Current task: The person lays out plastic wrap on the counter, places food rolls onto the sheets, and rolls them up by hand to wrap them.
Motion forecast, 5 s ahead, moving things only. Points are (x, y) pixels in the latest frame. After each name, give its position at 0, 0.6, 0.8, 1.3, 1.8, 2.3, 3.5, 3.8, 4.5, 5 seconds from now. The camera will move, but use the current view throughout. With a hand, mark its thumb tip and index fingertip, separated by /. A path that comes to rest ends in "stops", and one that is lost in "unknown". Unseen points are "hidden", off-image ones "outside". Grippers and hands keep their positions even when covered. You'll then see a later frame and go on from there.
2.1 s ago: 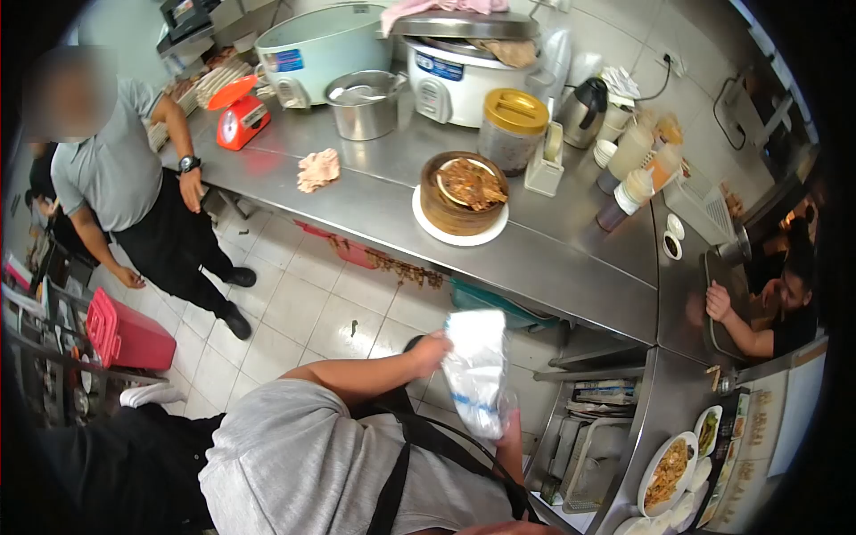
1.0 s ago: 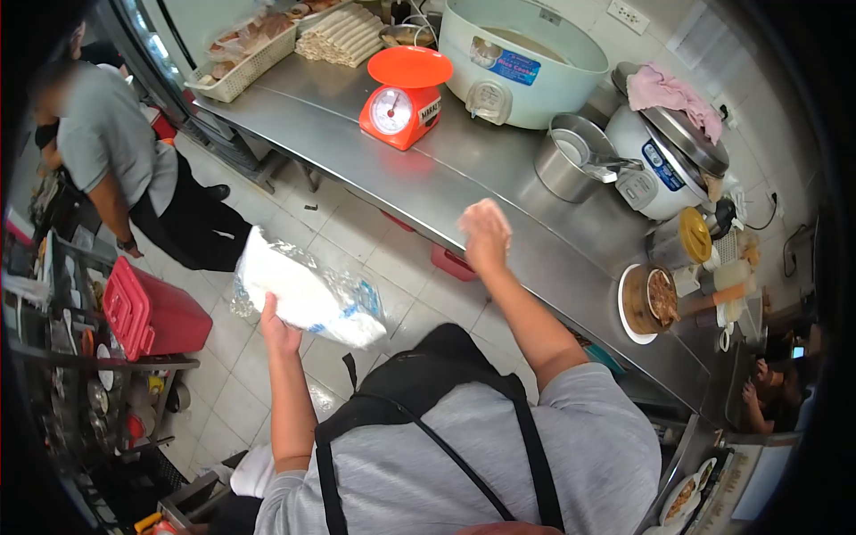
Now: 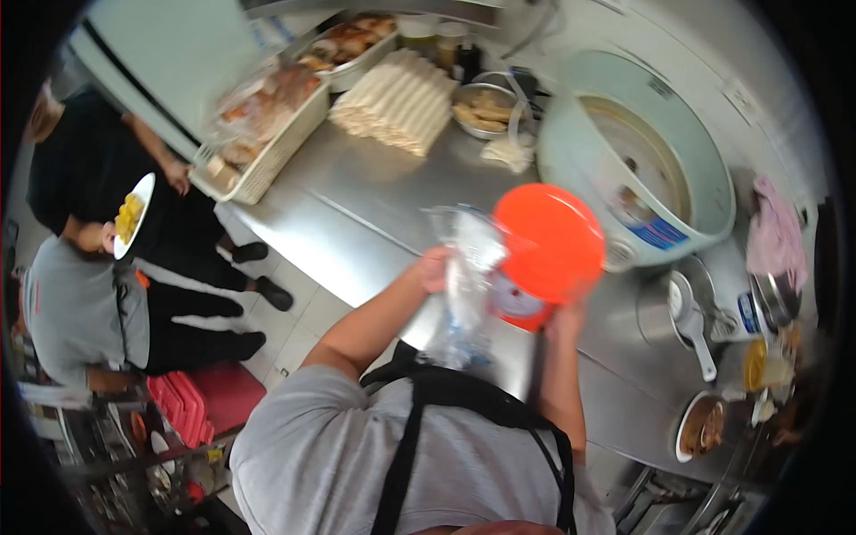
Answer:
pack of plastic bags: (464, 284) (427, 223) (419, 212) (422, 208) (420, 196) (433, 205) outside outside outside outside
orange kitchen scale: (542, 257) (566, 290) stops
left hand: (457, 245)/(489, 245) (401, 181)/(430, 184) (379, 188)/(404, 184) (385, 188)/(410, 188) (384, 173)/(409, 176) (423, 179)/(443, 192) outside outside outside outside
right hand: (572, 278)/(578, 268) (635, 382)/(638, 372) (535, 357)/(527, 354) (473, 284)/(484, 276) (434, 283)/(465, 261) (450, 268)/(455, 242) outside outside outside (623, 6)/outside

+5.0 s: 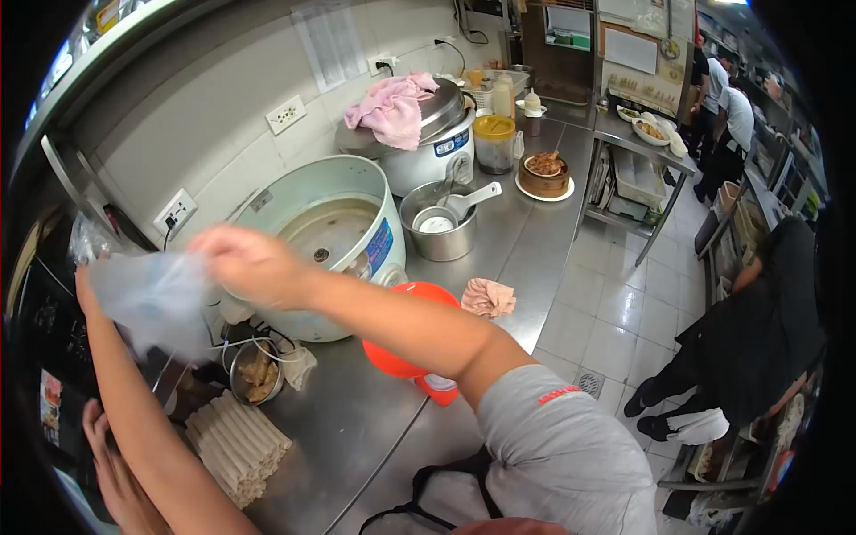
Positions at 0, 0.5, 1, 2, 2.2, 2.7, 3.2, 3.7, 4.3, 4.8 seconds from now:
clear plastic sheet: (154, 301) (456, 317) (462, 410) (381, 485) (371, 479) (354, 487) (323, 461) (323, 458) (359, 446) (366, 454)
left hand: (103, 254)/(97, 261) (86, 279)/(70, 283) (452, 371)/(435, 356) (311, 511)/(312, 508) (316, 515)/(318, 513) (303, 503)/(249, 482) (277, 462)/(281, 461) (272, 468)/(283, 464) (304, 452)/(290, 452) (304, 452)/(273, 457)
right hand: (206, 268)/(199, 268) (513, 229)/(506, 229) (451, 367)/(433, 341) (367, 437)/(370, 441) (332, 423)/(345, 426) (299, 459)/(293, 442) (340, 459)/(347, 408) (341, 447)/(347, 424) (382, 420)/(392, 413) (389, 428)/(392, 408)

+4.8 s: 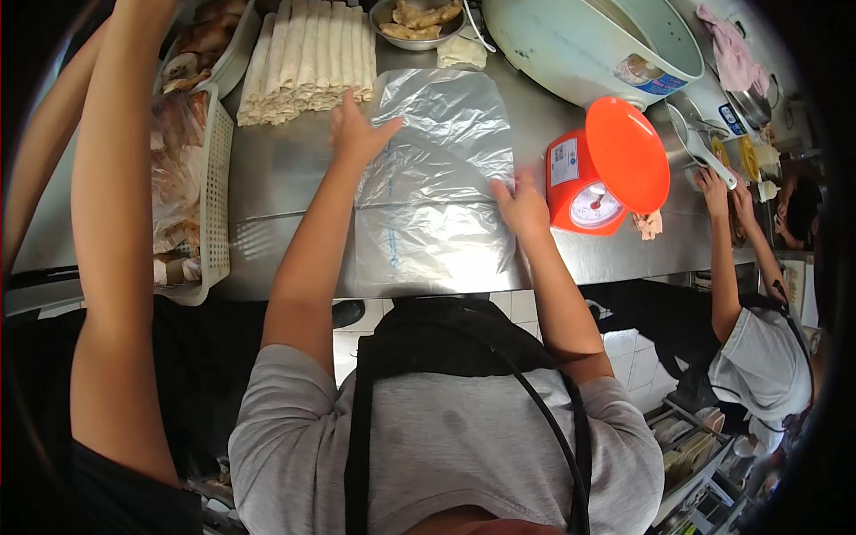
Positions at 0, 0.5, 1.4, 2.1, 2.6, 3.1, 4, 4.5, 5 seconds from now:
clear plastic sheet: (435, 181) (434, 178) (434, 178) (434, 178) (434, 178) (444, 174) (448, 166) (446, 165) (441, 161)
pale spring roll: hidden hidden (298, 39) (438, 245) (447, 263) (459, 262) (467, 261) (468, 258) (458, 251)
left hand: (391, 118)/(349, 94) (379, 242)/(354, 207) (312, 26)/(311, 30) (408, 262)/(421, 238) (412, 278)/(421, 258) (436, 291)/(444, 279) (443, 274)/(442, 268) (444, 269)/(445, 260) (431, 255)/(428, 250)
right hand: (497, 186)/(515, 174) (486, 279)/(499, 234) (521, 256)/(537, 232) (476, 248)/(470, 228) (486, 268)/(479, 255) (492, 275)/(491, 255) (490, 274)/(489, 260) (494, 263)/(495, 256) (489, 252)/(491, 249)

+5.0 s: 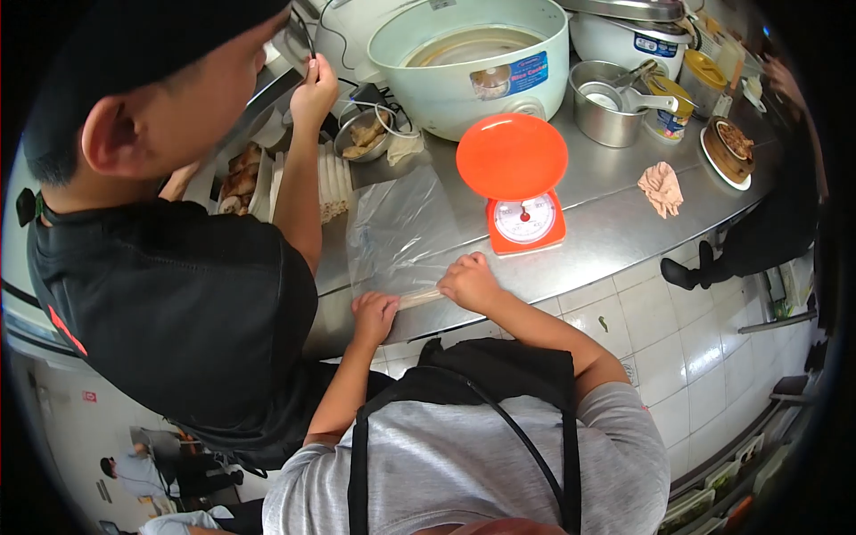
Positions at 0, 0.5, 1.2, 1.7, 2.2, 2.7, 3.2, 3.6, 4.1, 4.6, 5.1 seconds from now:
pale spring roll: (417, 297) (408, 299) (398, 296) (406, 297) (420, 289) stops
left hand: (396, 305)/(395, 302) (397, 300)/(396, 299) (361, 278)/(356, 268) (394, 308)/(387, 298) (398, 309)/(388, 295) stops
right hand: (444, 292)/(446, 289) (429, 317)/(421, 308) (428, 296)/(424, 289) (430, 299)/(425, 290) (596, 228)/(595, 219) (619, 217)/(620, 211) stops

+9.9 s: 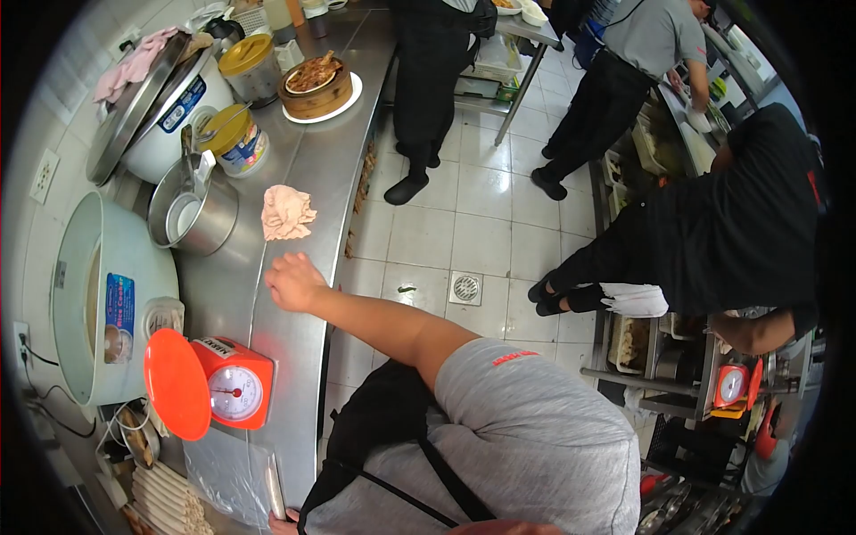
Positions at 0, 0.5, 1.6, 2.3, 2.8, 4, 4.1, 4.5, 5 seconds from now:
clear plastic sheet: (230, 476) (231, 475) (232, 473) (231, 493) (241, 525) (240, 519) (239, 521) (246, 528) outside
pale spring roll: (274, 490) (275, 489) (279, 486) (275, 493) outside (282, 531) (282, 532) outside outside
left hand: (287, 507)/(276, 513) (287, 506)/(274, 511) (290, 507)/(273, 508) (286, 513)/(271, 515) outside outside outside outside outside
right hand: (278, 292)/(275, 289) (278, 291)/(276, 289) (282, 283)/(279, 280) (260, 445)/(250, 444) outside (285, 513)/(279, 508) (283, 515)/(274, 510) outside/(217, 532) (166, 519)/(157, 506)

